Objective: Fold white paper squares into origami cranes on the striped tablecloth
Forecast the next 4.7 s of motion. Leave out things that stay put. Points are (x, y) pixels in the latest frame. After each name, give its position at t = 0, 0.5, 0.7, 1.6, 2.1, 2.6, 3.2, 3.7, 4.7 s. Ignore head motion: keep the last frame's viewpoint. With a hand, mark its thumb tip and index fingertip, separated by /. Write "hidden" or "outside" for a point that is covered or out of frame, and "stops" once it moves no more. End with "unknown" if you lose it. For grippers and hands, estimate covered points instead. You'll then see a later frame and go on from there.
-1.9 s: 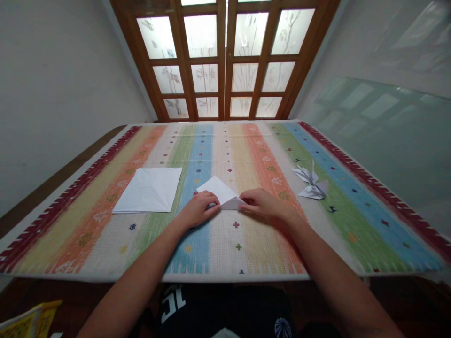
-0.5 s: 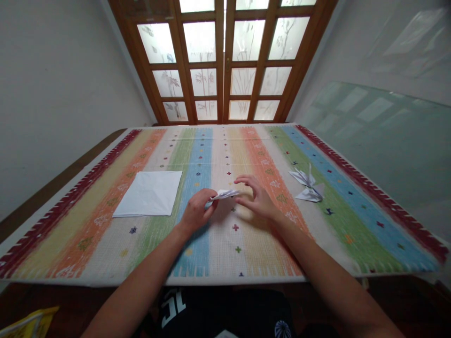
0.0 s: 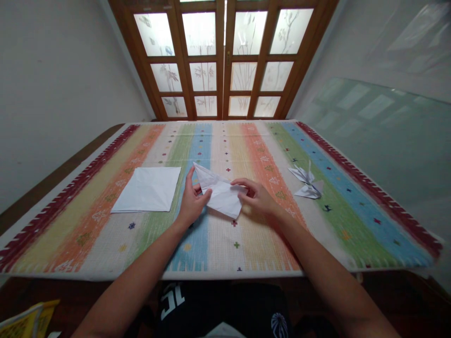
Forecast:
partly folded white origami paper: (220, 193) (220, 189) (222, 187) (229, 199) (230, 201) (231, 203) (229, 201) (230, 201) (232, 197)
left hand: (213, 189)/(196, 169) (212, 189)/(213, 184) (217, 194)/(218, 186) (222, 206)/(224, 201) (222, 204)/(224, 195) (226, 209)/(232, 193) (225, 207)/(224, 201) (222, 208)/(223, 204) (222, 210)/(228, 203)
right hand: (237, 197)/(230, 187) (235, 197)/(230, 195) (236, 191)/(235, 192) (230, 202)/(230, 201) (233, 192)/(234, 198) (230, 195)/(232, 198) (227, 199)/(228, 191) (236, 194)/(231, 191) (242, 186)/(236, 187)

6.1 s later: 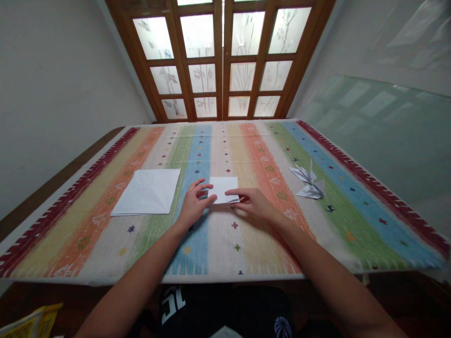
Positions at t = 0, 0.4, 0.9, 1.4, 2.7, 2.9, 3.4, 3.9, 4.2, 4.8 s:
partly folded white origami paper: (223, 190) (224, 192) (223, 193) (223, 195) (223, 201) stops
left hand: (216, 195)/(212, 189) (217, 197)/(215, 190) (215, 203)/(218, 195) (219, 204)/(219, 190) (216, 208)/(220, 207) (218, 207)/(220, 208) (215, 204)/(219, 201) (214, 204)/(220, 197) (215, 204)/(223, 199) (217, 207)/(220, 202)
right hand: (231, 207)/(224, 195) (231, 201)/(228, 203) (226, 213)/(220, 216) (228, 216)/(225, 217) (230, 202)/(227, 203) (230, 201)/(226, 193) (231, 198)/(227, 192) (232, 197)/(228, 197) (230, 199)/(227, 201) (231, 207)/(228, 194)

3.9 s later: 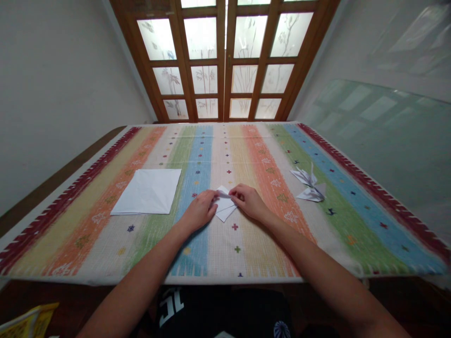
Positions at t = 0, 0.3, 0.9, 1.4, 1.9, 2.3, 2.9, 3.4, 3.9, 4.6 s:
left hand: (215, 205)/(220, 198) (216, 205)/(223, 200) (217, 208)/(220, 203) (218, 211)/(215, 210) (214, 207)/(214, 205) (212, 207)/(218, 206) (220, 217)/(218, 213) (216, 208)/(218, 207) (215, 207)/(220, 196) (215, 205)/(222, 200)
right hand: (232, 198)/(228, 198) (230, 200)/(228, 202) (231, 208)/(229, 195) (232, 211)/(225, 188) (233, 209)/(232, 209) (236, 203)/(233, 210) (226, 214)/(227, 214) (229, 203)/(226, 195) (231, 201)/(226, 195) (230, 205)/(225, 200)

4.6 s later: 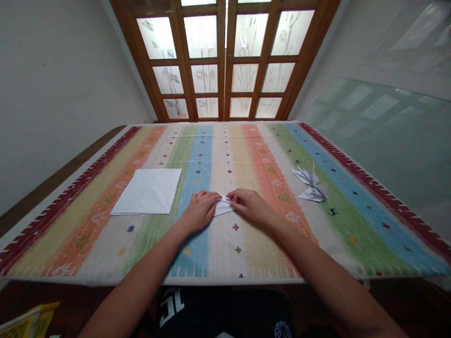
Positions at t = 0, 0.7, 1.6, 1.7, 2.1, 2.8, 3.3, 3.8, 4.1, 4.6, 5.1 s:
left hand: (215, 205)/(222, 200) (220, 217)/(224, 202) (225, 223)/(224, 191) (226, 222)/(224, 191) (225, 214)/(222, 190) (225, 213)/(222, 192) (224, 206)/(219, 194) (213, 208)/(224, 193) (214, 210)/(226, 195) (215, 203)/(222, 197) (217, 199)/(220, 198)
right hand: (231, 205)/(225, 200) (232, 201)/(233, 207) (230, 197)/(234, 190) (230, 197)/(235, 189) (227, 200)/(228, 198) (220, 222)/(217, 205) (222, 208)/(219, 200) (230, 197)/(228, 196) (229, 199)/(230, 192) (225, 206)/(226, 200) (227, 207)/(227, 203)

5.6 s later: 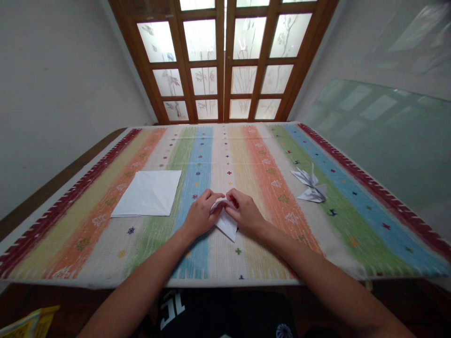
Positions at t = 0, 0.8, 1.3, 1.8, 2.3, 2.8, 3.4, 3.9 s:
partly folded white origami paper: (225, 217) (223, 215) (226, 215) (228, 217) (227, 215) (223, 207) stops
left hand: (221, 203)/(225, 200) (221, 205)/(223, 200) (220, 211)/(228, 202) (222, 217)/(224, 214) (222, 217)/(221, 207) (222, 201)/(220, 194) (219, 198)/(222, 189) (217, 203)/(221, 203)
right hand: (227, 207)/(229, 206) (227, 207)/(224, 205) (227, 204)/(226, 204) (230, 210)/(227, 205) (229, 216)/(230, 206) (228, 209)/(222, 203) (226, 213)/(218, 198) (232, 211)/(227, 209)

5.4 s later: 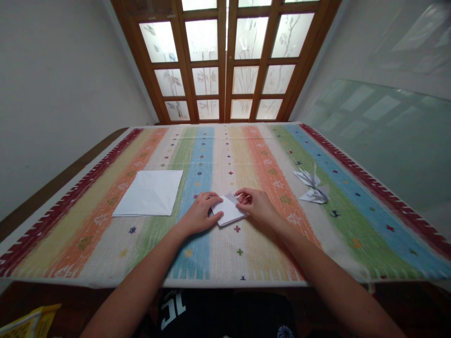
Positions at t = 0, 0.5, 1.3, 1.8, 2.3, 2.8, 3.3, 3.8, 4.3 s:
left hand: (222, 214)/(224, 204) (222, 218)/(226, 201) (223, 214)/(224, 197) (229, 219)/(226, 195) (228, 214)/(226, 197) (227, 212)/(226, 199) (228, 215)/(226, 193) (226, 219)/(230, 195) (229, 221)/(231, 194)
right hand: (238, 206)/(233, 199) (237, 198)/(237, 202) (229, 201)/(232, 198) (229, 201)/(228, 199) (232, 219)/(226, 213) (234, 219)/(224, 209) (229, 211)/(226, 210) (236, 199)/(230, 194) (237, 202)/(233, 203)

